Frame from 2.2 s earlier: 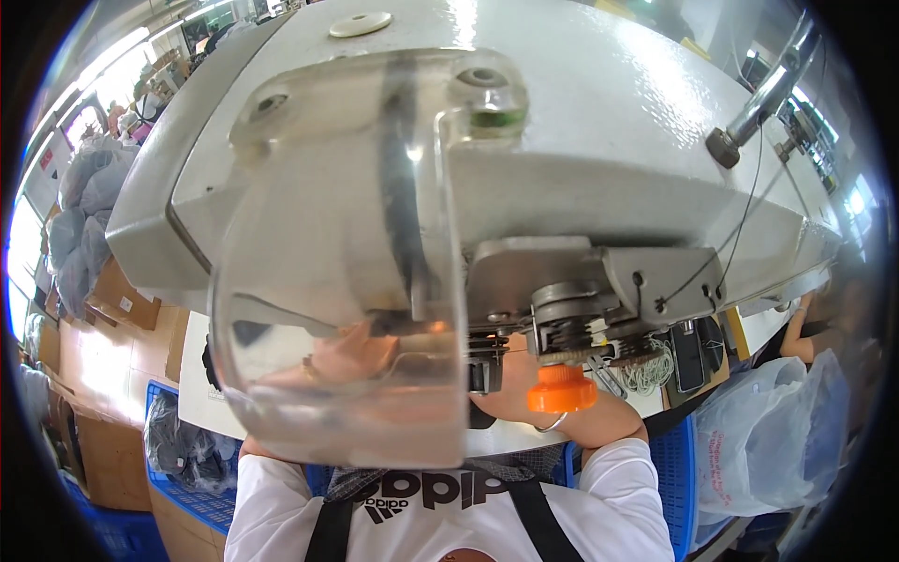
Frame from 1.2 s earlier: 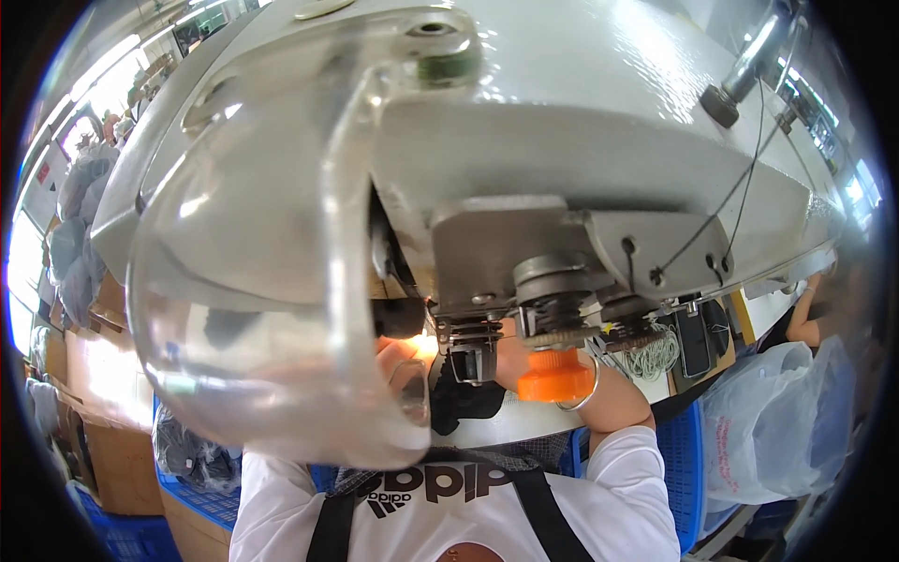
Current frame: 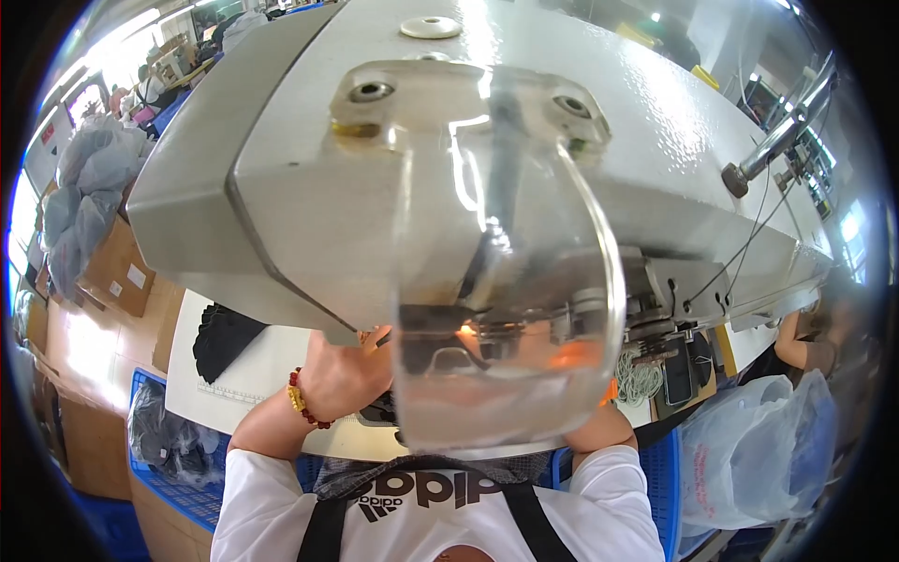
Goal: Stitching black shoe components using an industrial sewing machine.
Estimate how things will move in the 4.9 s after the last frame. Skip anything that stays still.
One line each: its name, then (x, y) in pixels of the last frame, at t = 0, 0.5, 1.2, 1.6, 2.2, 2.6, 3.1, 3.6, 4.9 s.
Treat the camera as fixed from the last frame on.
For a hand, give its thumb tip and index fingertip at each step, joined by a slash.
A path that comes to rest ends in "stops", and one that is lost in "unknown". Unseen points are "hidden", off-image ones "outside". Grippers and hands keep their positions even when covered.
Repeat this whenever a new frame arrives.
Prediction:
black shoe panel: (435, 361) (430, 348) hidden hidden (232, 337) hidden hidden hidden hidden
left hand: (394, 349)/(398, 336) (399, 338)/(401, 327) (379, 306)/(378, 291) (370, 275)/(368, 261) (202, 359)/(203, 347) (229, 348)/(208, 319) (259, 342)/(255, 304) (264, 336)/(273, 321) (230, 380)/(204, 359)
right hand: (463, 391)/(454, 365) (496, 330)/(487, 325) (512, 348)/(512, 342) (529, 385)/(540, 370) (535, 388)/(546, 367) (535, 392)/(548, 367) (535, 389)/(549, 368) (535, 388)/(548, 367) (281, 340)/(284, 335)

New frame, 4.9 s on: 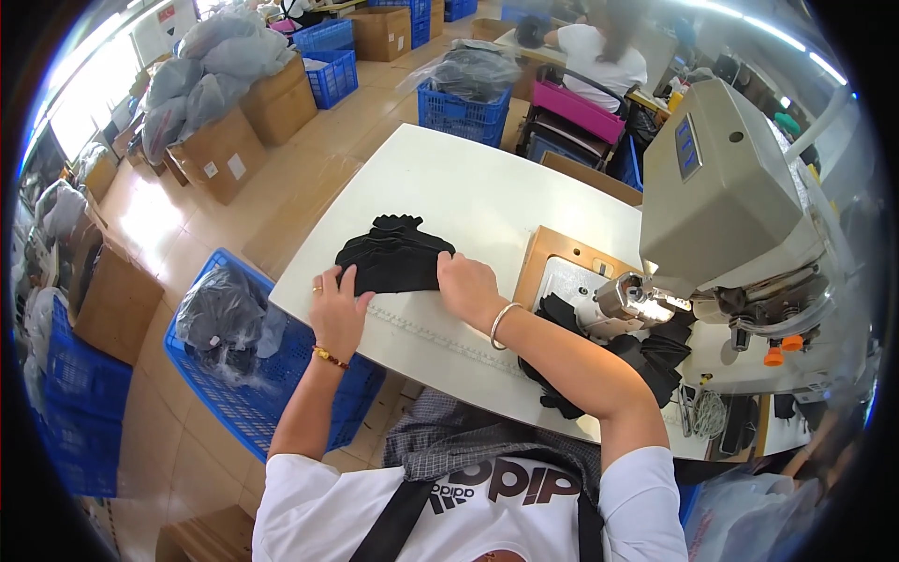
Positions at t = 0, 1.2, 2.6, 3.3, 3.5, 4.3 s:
stack of stitched black shoe pieces: (393, 259) (412, 247) (552, 261) stops
black shoe panel: hidden hidden (603, 353) (602, 353) (623, 349) hidden
left hand: (369, 298)/(350, 267) (397, 273)/(384, 235) (541, 345)/(553, 340) (548, 341)/(561, 337) (571, 332)/(603, 325) (619, 335)/(624, 330)
right hand: (451, 278)/(453, 275) (443, 272)/(449, 245) (640, 402)/(661, 384) (644, 390)/(657, 388) (669, 376)/(678, 374) (654, 344)/(658, 334)

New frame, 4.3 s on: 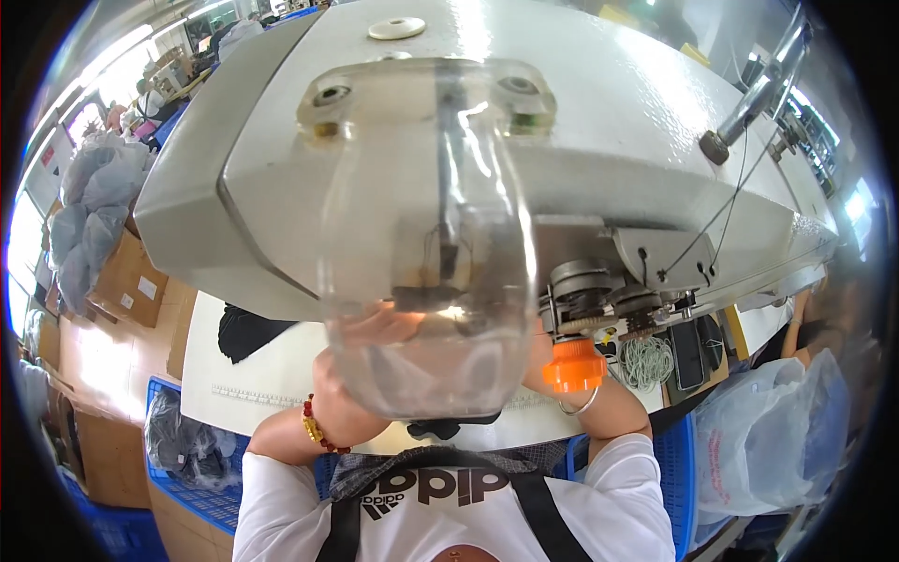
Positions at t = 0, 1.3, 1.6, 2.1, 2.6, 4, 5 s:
black shoe panel: hidden hidden hidden (473, 380) (455, 393) (454, 405) (483, 402)
left hand: (410, 359)/(406, 355) (415, 349)/(421, 338) (414, 353)/(422, 343) (412, 355)/(420, 347) (418, 363)/(426, 355) (395, 363)/(398, 351) unknown
right hand: (481, 343)/(483, 329) (492, 350)/(483, 332) (493, 348)/(479, 323) (495, 350)/(493, 330) (485, 339)/(471, 327) (468, 373)/(463, 360) (467, 375)/(463, 355)

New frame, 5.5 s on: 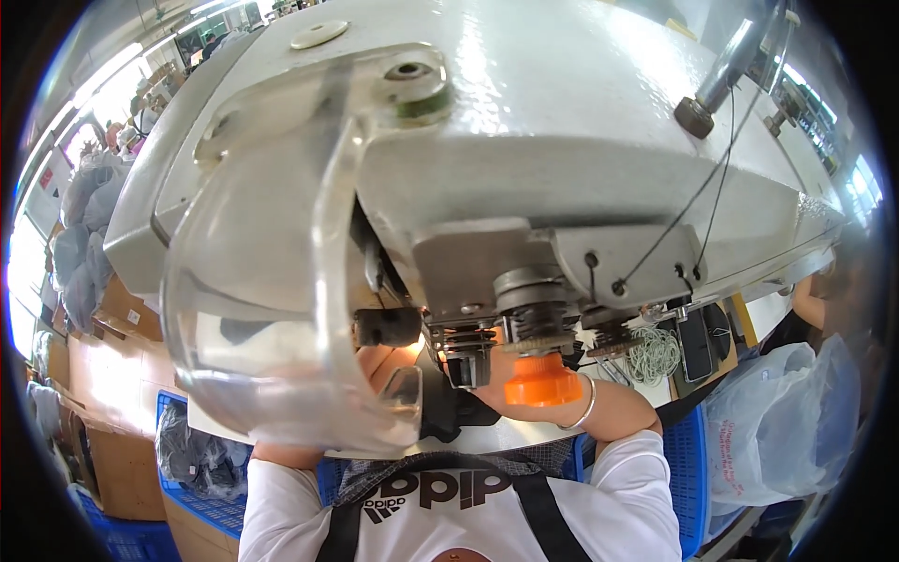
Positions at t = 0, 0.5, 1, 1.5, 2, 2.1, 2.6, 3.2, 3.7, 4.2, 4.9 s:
black shoe panel: (452, 405) (482, 404) (472, 398) (466, 400) hidden hidden hidden (423, 362) hidden hidden (269, 330)
right hand: (455, 390)/(445, 365) (457, 383)/(441, 359) (479, 355)/(451, 338) (468, 353)/(444, 337) (448, 358)/(442, 346) (465, 375)/(464, 363) (457, 353)/(453, 343) (462, 361)/(452, 349) (470, 362)/(453, 346) (548, 383)/(559, 369) (540, 385)/(552, 364)

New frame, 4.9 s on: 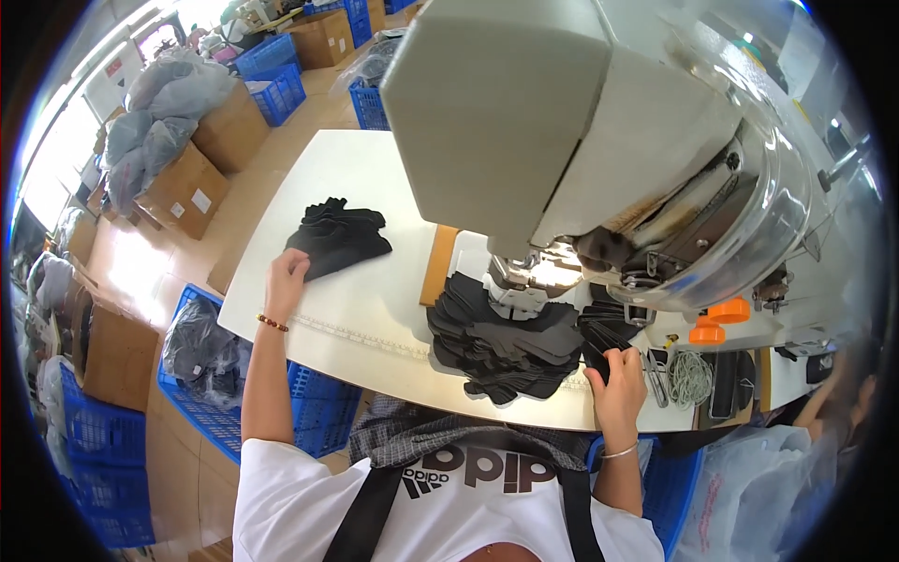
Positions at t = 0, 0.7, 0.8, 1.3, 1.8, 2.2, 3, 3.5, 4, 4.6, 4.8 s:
black shoe panel: (506, 330) (507, 333) (502, 334) (510, 341) (528, 353) (547, 366) (559, 365) (567, 365) (575, 366) (539, 365) (526, 364)
small black shoe patch: (604, 346) (592, 349) (577, 333) (564, 334) hidden hidden hidden hidden hidden hidden hidden
left hand: (305, 263)/(307, 262) (466, 319)/(484, 307) (458, 330)/(470, 317) (454, 338)/(472, 325) (506, 302)/(514, 296) (498, 304)/(506, 295) (512, 305)/(509, 300) (519, 323)/(514, 318) (511, 317)/(511, 318) (501, 311)/(515, 300) (494, 296)/(501, 283)
right hand: (590, 376)/(609, 358) (608, 342)/(601, 331) (600, 331)/(594, 317) (580, 309)/(571, 292) (563, 328)/(560, 298) (575, 321)/(559, 299) (577, 316)/(565, 295) (583, 323)/(571, 299) (570, 327)/(559, 302) (557, 343)/(546, 321) (557, 338)/(561, 330)

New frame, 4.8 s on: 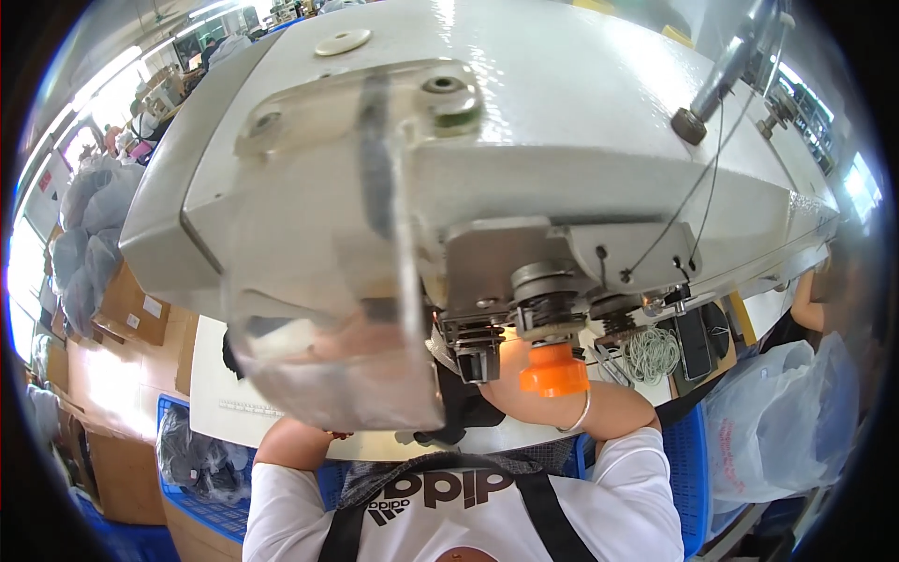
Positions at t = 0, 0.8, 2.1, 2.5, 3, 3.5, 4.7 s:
black shoe panel: (465, 398) hidden hidden hidden (474, 397) (486, 402) (441, 368)
left hand: (399, 350)/(399, 337) (399, 360)/(405, 345) (400, 361)/(410, 349) (396, 361)/(407, 348) (414, 367)/(423, 356) (414, 364)/(425, 354) (407, 343)/(407, 332)
right hand: (473, 373)/(475, 364) (468, 368)/(450, 358) (470, 372)/(449, 350) (473, 362)/(453, 351) (481, 356)/(453, 338) (471, 359)/(454, 340) (469, 353)/(458, 342)

